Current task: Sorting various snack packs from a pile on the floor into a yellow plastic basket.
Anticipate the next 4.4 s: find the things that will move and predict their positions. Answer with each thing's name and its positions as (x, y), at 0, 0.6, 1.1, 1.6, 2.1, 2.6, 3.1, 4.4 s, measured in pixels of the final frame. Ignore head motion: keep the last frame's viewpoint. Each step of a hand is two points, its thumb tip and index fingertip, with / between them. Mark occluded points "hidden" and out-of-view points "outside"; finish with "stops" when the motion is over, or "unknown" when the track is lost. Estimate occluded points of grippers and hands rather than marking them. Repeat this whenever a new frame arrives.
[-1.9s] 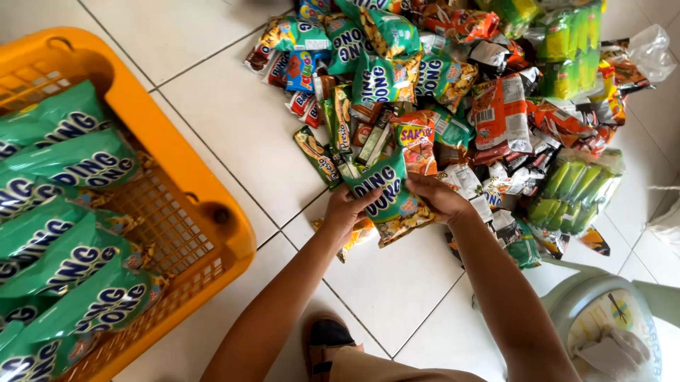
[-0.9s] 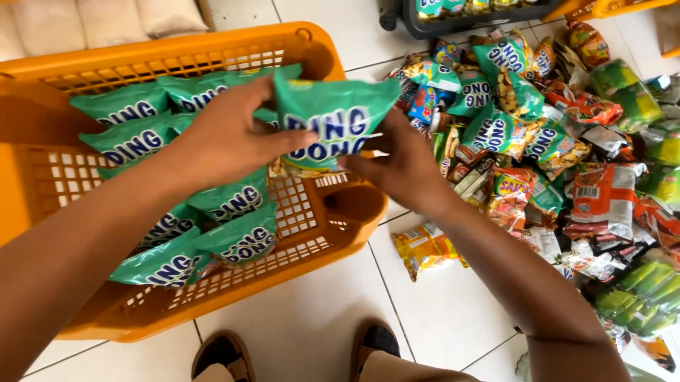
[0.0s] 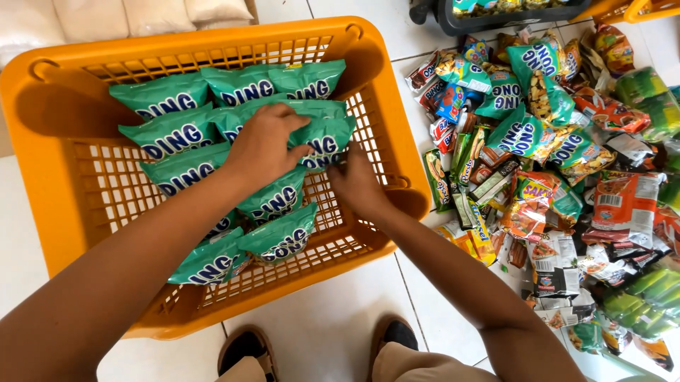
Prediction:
green Ding Dong snack pack: (322, 138) (318, 152) hidden hidden hidden hidden hidden (326, 164)
green Ding Dong snack pack: (584, 336) (584, 336) (584, 336) (584, 336) (567, 332) (522, 324) (516, 320) (322, 175)
left hand: (309, 153)/(308, 121) (304, 160)/(294, 151) (437, 182)/(445, 157) (502, 314)/(499, 280) (482, 328)/(470, 307) (481, 314)/(472, 310) (522, 333)/(511, 303) (308, 195)/(308, 159)
right hand: (329, 168)/(334, 147) (314, 163)/(316, 162) (404, 215)/(404, 192) (538, 294)/(550, 287) (542, 352)/(576, 344) (519, 340)/(514, 336) (482, 358)/(470, 326) (341, 191)/(340, 155)

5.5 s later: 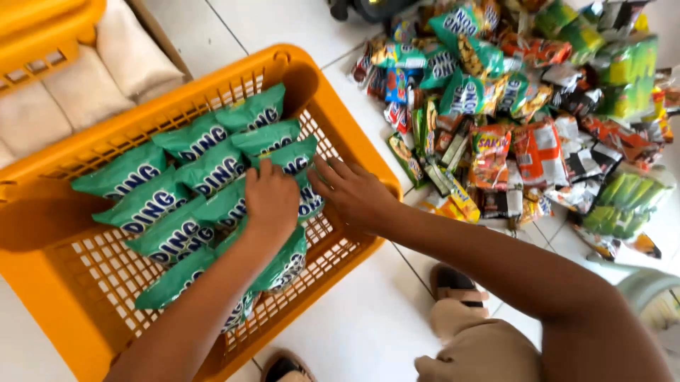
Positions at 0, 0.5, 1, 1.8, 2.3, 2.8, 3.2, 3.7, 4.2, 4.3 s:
green Ding Dong snack pack: (306, 196) (320, 202) stops
green Ding Dong snack pack: (471, 94) (471, 94) (453, 112) (476, 102) (459, 130) (364, 201) (331, 217) (324, 224) (331, 230) (331, 230)
left hand: (294, 196)/(283, 191) (424, 224)/(412, 203) (444, 156)/(440, 153) (475, 108)/(455, 97) (468, 135)/(438, 111) (358, 221)/(336, 190) (330, 230)/(305, 210) (315, 227)/(307, 219) (223, 210)/(173, 200) (133, 222)/(56, 239)
right hand: (337, 200)/(313, 164) (432, 157)/(424, 141) (462, 115)/(458, 97) (485, 106)/(479, 94) (470, 136)/(459, 105) (392, 205)/(360, 171) (356, 214)/(338, 196) (338, 214)/(326, 204) (363, 186)/(357, 145) (364, 180)/(371, 127)

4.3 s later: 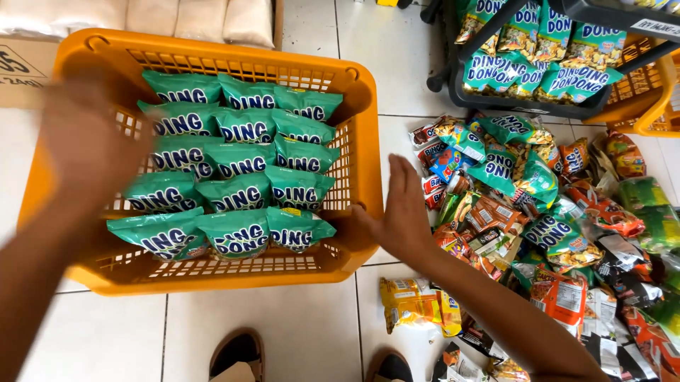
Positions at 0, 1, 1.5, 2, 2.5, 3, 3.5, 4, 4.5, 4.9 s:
yellow plastic basket: (207, 164) (332, 172) (346, 165) (372, 126) (370, 117) (355, 67) (355, 58) (345, 65) (334, 45) (334, 45)
green Ding Dong snack pack: (537, 178) (537, 178) (537, 178) (537, 178) (537, 178) (537, 178) (537, 178) (537, 178) (492, 171) (489, 162)
left hand: (159, 125)/(103, 99) (229, 154)/(212, 148) (234, 154)/(233, 135) (268, 110)/(273, 89) (273, 193)/(241, 122) (272, 109)/(259, 73) (275, 60)/(255, 50) (267, 65)/(250, 58) (399, 151)/(394, 120) (439, 214)/(427, 200)
right hand: (353, 208)/(383, 166) (452, 211)/(469, 204) (459, 207)/(470, 204) (479, 173)/(485, 172) (456, 201)/(475, 187) (433, 136)/(456, 127) (433, 92)/(449, 91) (434, 128)/(434, 108) (474, 196)/(499, 155) (493, 185)/(495, 164)

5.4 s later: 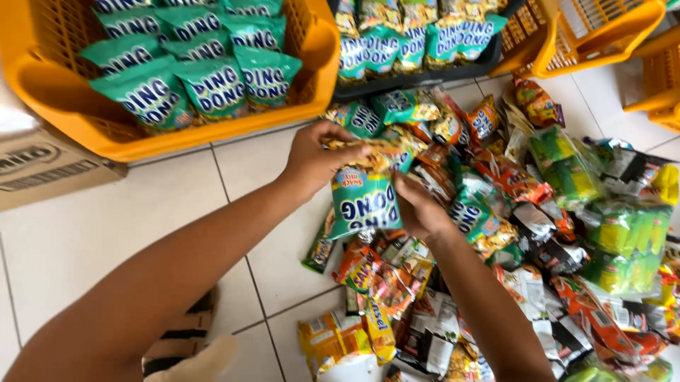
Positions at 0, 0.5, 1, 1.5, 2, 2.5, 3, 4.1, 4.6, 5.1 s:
green Ding Dong snack pack: (364, 191) (306, 132) (197, 37) (157, 0) outside outside outside hidden outside outside
green Ding Dong snack pack: (386, 165) (386, 165) (386, 165) (386, 165) (386, 165) (386, 165) (386, 165) (378, 162) (366, 172) (272, 87)
left hand: (370, 160)/(357, 149) (276, 135)/(263, 68) (169, 52)/(176, 59) (127, 32)/(105, 13) (120, 14)/outside (117, 24)/outside (100, 17)/outside (387, 193)/(376, 205) (368, 176)/(348, 168) (266, 84)/(260, 78)
right hand: (393, 180)/(382, 179) (325, 129)/(321, 108) (222, 79)/(232, 47) (178, 57)/(175, 18) (154, 31)/(146, 1) (154, 35)/(145, 4) (160, 36)/(152, 2) (398, 155)/(399, 141) (387, 178)/(387, 178) (303, 115)/(305, 86)

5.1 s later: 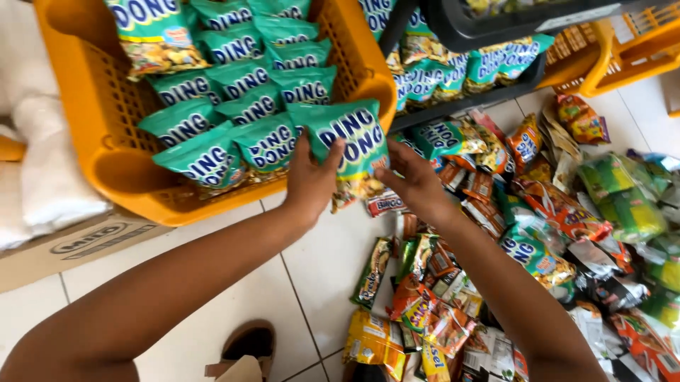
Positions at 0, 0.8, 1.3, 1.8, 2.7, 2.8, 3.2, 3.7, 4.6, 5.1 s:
green Ding Dong snack pack: (348, 146) (131, 65) (144, 52) stops
green Ding Dong snack pack: (406, 171) (406, 171) (406, 171) (390, 164) (410, 209) (408, 210) (404, 221) (313, 112) (167, 97) (126, 106)
left hand: (342, 143)/(330, 131) (144, 82)/(77, 58) (308, 115)/(278, 72) (400, 193)/(411, 169) (406, 224)/(394, 188) (411, 227)/(392, 192) (408, 227)/(401, 215) (274, 130)/(265, 103) (167, 114)/(109, 92) (211, 114)/(121, 70)
right hand: (377, 173)/(378, 140) (173, 104)/(178, 63) (302, 122)/(303, 91) (421, 198)/(422, 188) (439, 219)/(440, 217) (428, 226)/(433, 231) (420, 225)/(422, 228) (328, 151)/(335, 106) (188, 121)/(194, 84) (249, 129)/(253, 94)

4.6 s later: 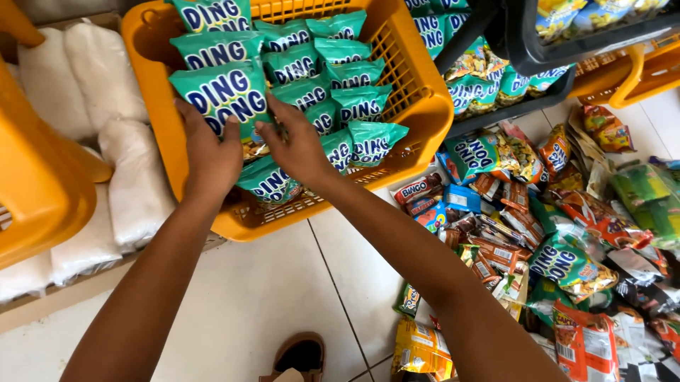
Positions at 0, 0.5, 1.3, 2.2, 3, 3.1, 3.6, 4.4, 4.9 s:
green Ding Dong snack pack: (226, 103) (186, 111) (186, 111) (186, 111) (186, 111) (186, 111) (186, 111) hidden hidden
green Ding Dong snack pack: (480, 155) (480, 155) (449, 163) (451, 191) (256, 3) (254, 4) (229, 31) hidden hidden
green Ding Dong snack pack: (571, 267) (571, 267) (571, 267) (571, 267) (571, 267) (571, 267) (571, 267) (571, 267) (513, 269)
left hand: (233, 119)/(179, 98) (284, 120)/(215, 78) (439, 201)/(434, 208) (440, 217)/(438, 200) (266, 33)/outside (283, 35)/outside (293, 42)/outside (508, 235)/(508, 220) (466, 302)/(456, 303)
right hand: (258, 127)/(265, 91) (319, 135)/(326, 101) (473, 182)/(471, 148) (460, 221)/(465, 213) (289, 30)/(286, 12) (284, 40)/(284, 22) (279, 53)/(285, 26) (521, 230)/(522, 218) (505, 283)/(526, 261)

